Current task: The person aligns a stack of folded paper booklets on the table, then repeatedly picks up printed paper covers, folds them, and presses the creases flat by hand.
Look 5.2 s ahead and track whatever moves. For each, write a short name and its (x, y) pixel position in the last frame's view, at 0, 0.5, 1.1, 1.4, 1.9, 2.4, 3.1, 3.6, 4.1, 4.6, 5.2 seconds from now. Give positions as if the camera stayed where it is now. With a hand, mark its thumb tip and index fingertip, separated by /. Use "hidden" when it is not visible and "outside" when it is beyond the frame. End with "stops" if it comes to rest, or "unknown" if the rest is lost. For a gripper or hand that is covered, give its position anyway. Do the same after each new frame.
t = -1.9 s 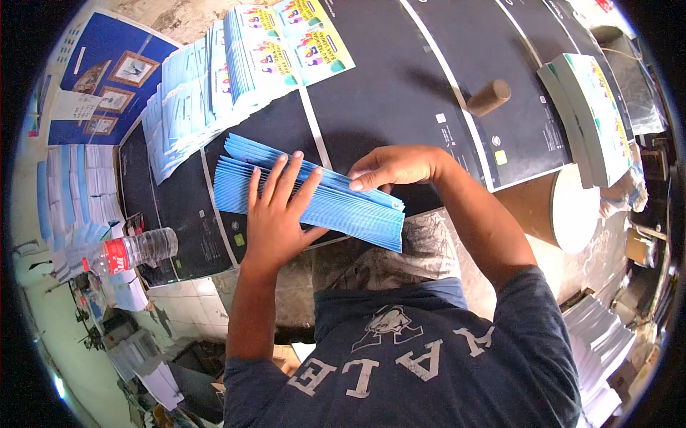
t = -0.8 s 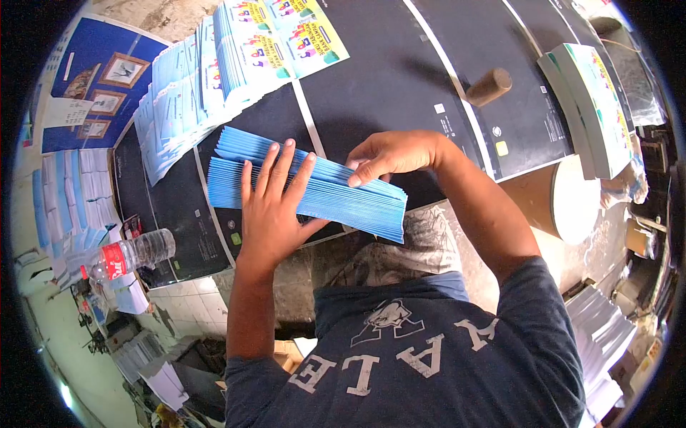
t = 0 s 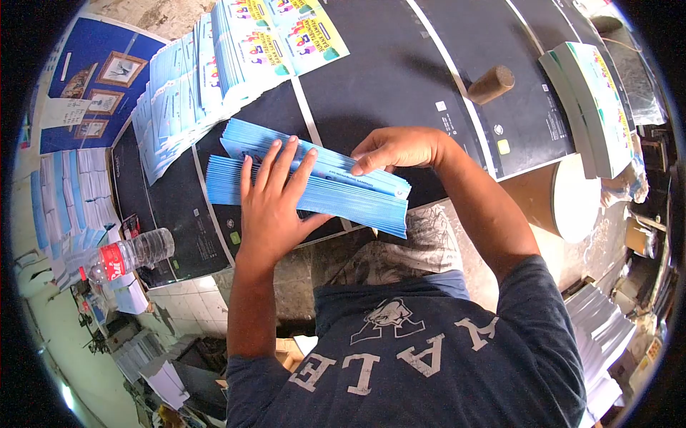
thick stack of folded blue booklets: (307, 194) (306, 195) (307, 192) (307, 196) (307, 199) (307, 200) (307, 202) (307, 202) (306, 203) (306, 198) (329, 206)
thin stack of yellow and blue booklets: (315, 159) (315, 163) (315, 164) (316, 163) (316, 164) (316, 165) (316, 166) (316, 166) (315, 165) (368, 139) (369, 138)
right hand: (351, 172)/(354, 184) (351, 196)/(353, 186) (353, 204)/(352, 184) (352, 194)/(350, 182) (352, 182)/(350, 179) (351, 174)/(348, 179) (349, 177)/(348, 178) (349, 171)/(350, 175) (348, 168)/(352, 175) (430, 122)/(422, 84) (413, 211)/(416, 200)

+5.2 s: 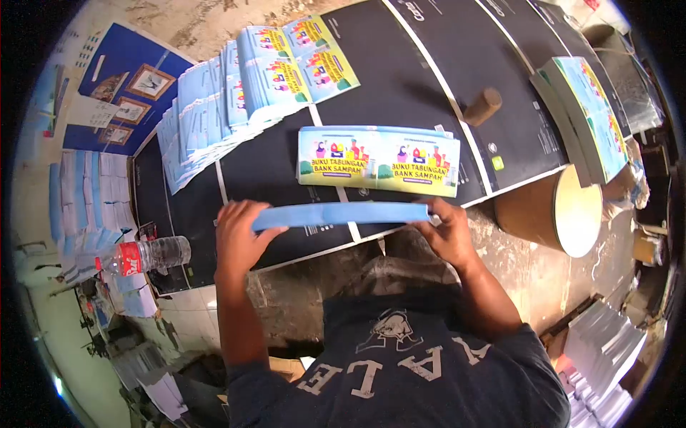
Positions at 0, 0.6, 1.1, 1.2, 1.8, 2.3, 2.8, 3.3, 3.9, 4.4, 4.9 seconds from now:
thick stack of folded blue booklets: (341, 214) (317, 225) (317, 223) (316, 219) (188, 191) (204, 109) (305, 55) (311, 53) stops
thin stack of yellow and blue booklets: (378, 159) (378, 159) (378, 159) (378, 159) (378, 159) (378, 159) (378, 159) (378, 159) (380, 147) (379, 137) (399, 136)
folded blue and yellow booklet: hidden hidden hidden hidden hidden hidden hidden hidden (372, 133) (283, 140) (360, 186)
left hand: (280, 231)/(267, 209) (369, 231)/(364, 211) (263, 237)/(259, 228) (262, 230)/(256, 220) (175, 215)/(169, 210) (175, 104)/(175, 104) (267, 38)/(239, 46) (321, 77)/(296, 49) (377, 130)/(362, 112) (250, 129)/(269, 129) (324, 201)/(342, 190)
right hand: (414, 220)/(416, 210) (393, 224)/(397, 210) (400, 220)/(396, 209) (398, 218)/(398, 210) (333, 91)/(309, 71) (304, 100)/(285, 78) (309, 61)/(325, 42) (461, 95)/(460, 79) (464, 217)/(469, 200) (405, 194)/(412, 161) (374, 171)/(372, 159)

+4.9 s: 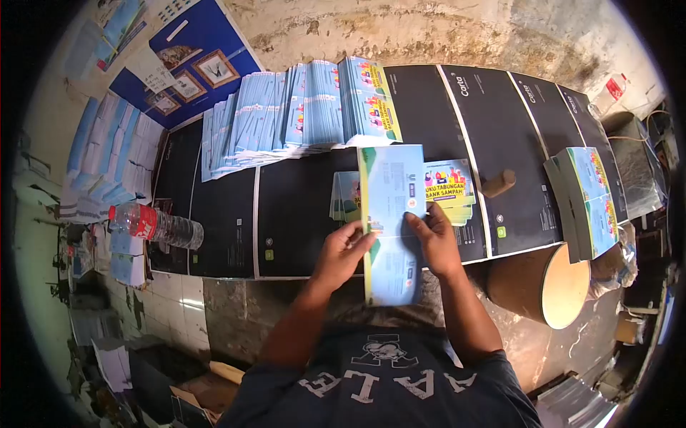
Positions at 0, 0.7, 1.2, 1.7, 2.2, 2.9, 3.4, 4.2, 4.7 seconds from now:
thin stack of yellow and blue booklets: (434, 193) (397, 237) (549, 200) (531, 191) stops
folded blue and yellow booklet: (393, 225) (352, 223) (369, 233) (371, 235) (407, 222) (413, 220) (410, 227) (423, 249) (418, 245)
left hand: (362, 229)/(376, 225) (330, 227)/(333, 222) (352, 228)/(345, 212) (359, 231)/(348, 211) (379, 231)/(371, 206) (383, 231)/(377, 208) (376, 241)/(375, 221) (380, 257)/(386, 236) (379, 256)/(383, 236)
right hand: (408, 215)/(407, 205) (392, 239)/(414, 212) (561, 191)/(562, 183) (531, 200)/(540, 187) (410, 224)/(413, 211) (414, 224)/(418, 210) (456, 197)/(488, 162) (446, 200)/(453, 198) (442, 196)/(446, 192)

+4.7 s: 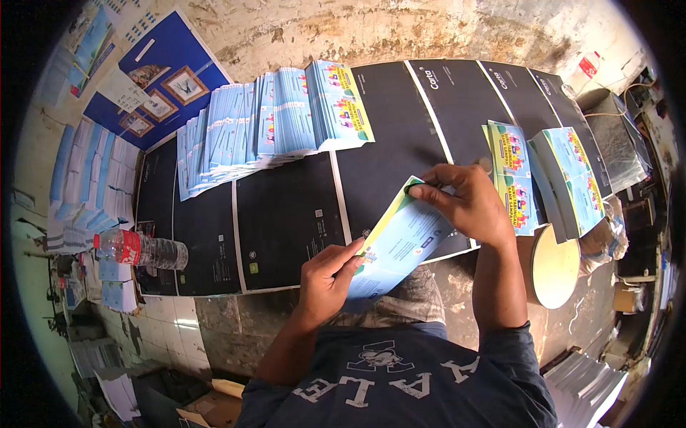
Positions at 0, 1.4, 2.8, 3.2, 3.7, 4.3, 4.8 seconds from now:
folded blue and yellow booklet: (397, 245) (392, 212) (395, 200) stops
left hand: (359, 260)/(361, 239) (374, 200)/(371, 189) (372, 205)/(367, 203) (372, 207)/(365, 207) (372, 218)/(364, 205) (377, 216)/(386, 195) (377, 214)/(389, 173)
right hand: (415, 193)/(420, 189) (391, 150)/(398, 149) (392, 136)/(398, 129) (383, 185)/(398, 146) (381, 187)/(398, 145) (378, 166)/(397, 147) (486, 163)/(511, 164)

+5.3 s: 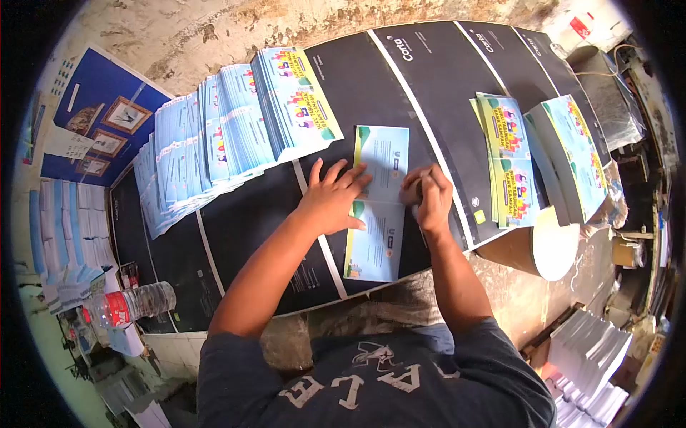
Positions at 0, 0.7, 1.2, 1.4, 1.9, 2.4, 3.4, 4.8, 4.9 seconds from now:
folded blue and yellow booklet: (377, 203) (375, 203) (375, 200) (376, 202) (348, 131) (348, 91) stops
folded blue and yellow booklet: hidden hidden hidden hidden (526, 165) (544, 208) (378, 277) (366, 221) (366, 221)
brown wooden cylinder tool: (415, 190) (402, 197) (394, 293) (447, 215) (457, 152) stops
left hand: (360, 227)/(367, 174) (359, 228)/(367, 176) (360, 229)/(368, 175) (390, 236)/(376, 182) (295, 203)/(280, 167) (324, 125)/(295, 99) (354, 281)/(329, 247) (347, 238)/(343, 208) (347, 239)/(345, 208)
right hand: (425, 173)/(416, 187) (405, 191)/(400, 202) (396, 295)/(399, 302) (466, 198)/(447, 211) (506, 172)/(526, 144) (564, 251)/(565, 242) (385, 266)/(390, 240) (366, 198)/(381, 183) (367, 195)/(382, 180)

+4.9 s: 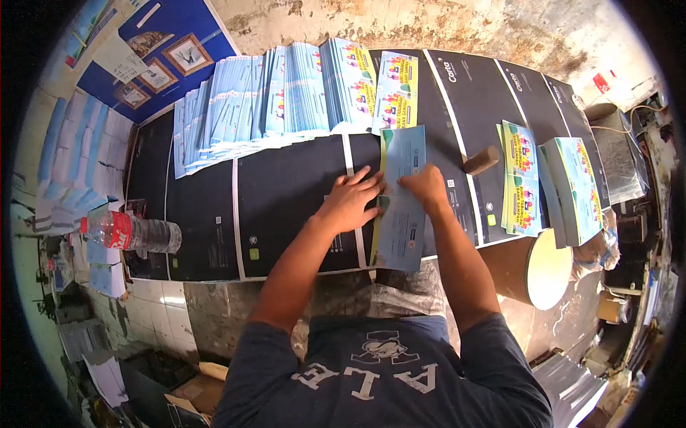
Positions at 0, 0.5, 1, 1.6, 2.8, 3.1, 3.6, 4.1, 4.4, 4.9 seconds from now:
folded blue and yellow booklet: (400, 198) (404, 189) (407, 192) (408, 190) (421, 198) (390, 84) (417, 96) stops
folded blue and yellow booklet: (522, 175) (522, 175) (522, 175) (522, 175) (522, 175) (528, 179) (550, 221) (459, 219) (441, 212) (440, 213)
left hand: (379, 212)/(382, 185) (383, 226)/(389, 176) (379, 229)/(391, 170) (381, 230)/(391, 171) (391, 256)/(399, 230) (364, 107)/(357, 96) (479, 193)/(495, 153) (451, 237)/(444, 212) (417, 233)/(403, 192) (407, 233)/(399, 196)
right hand: (402, 179)/(415, 171) (406, 170)/(416, 167) (426, 220)/(439, 212) (434, 130)/(446, 123) (543, 206)/(555, 204) (540, 205)/(549, 204) (572, 249)/(571, 230) (459, 244)/(465, 212) (437, 237)/(446, 209) (432, 238)/(435, 221)

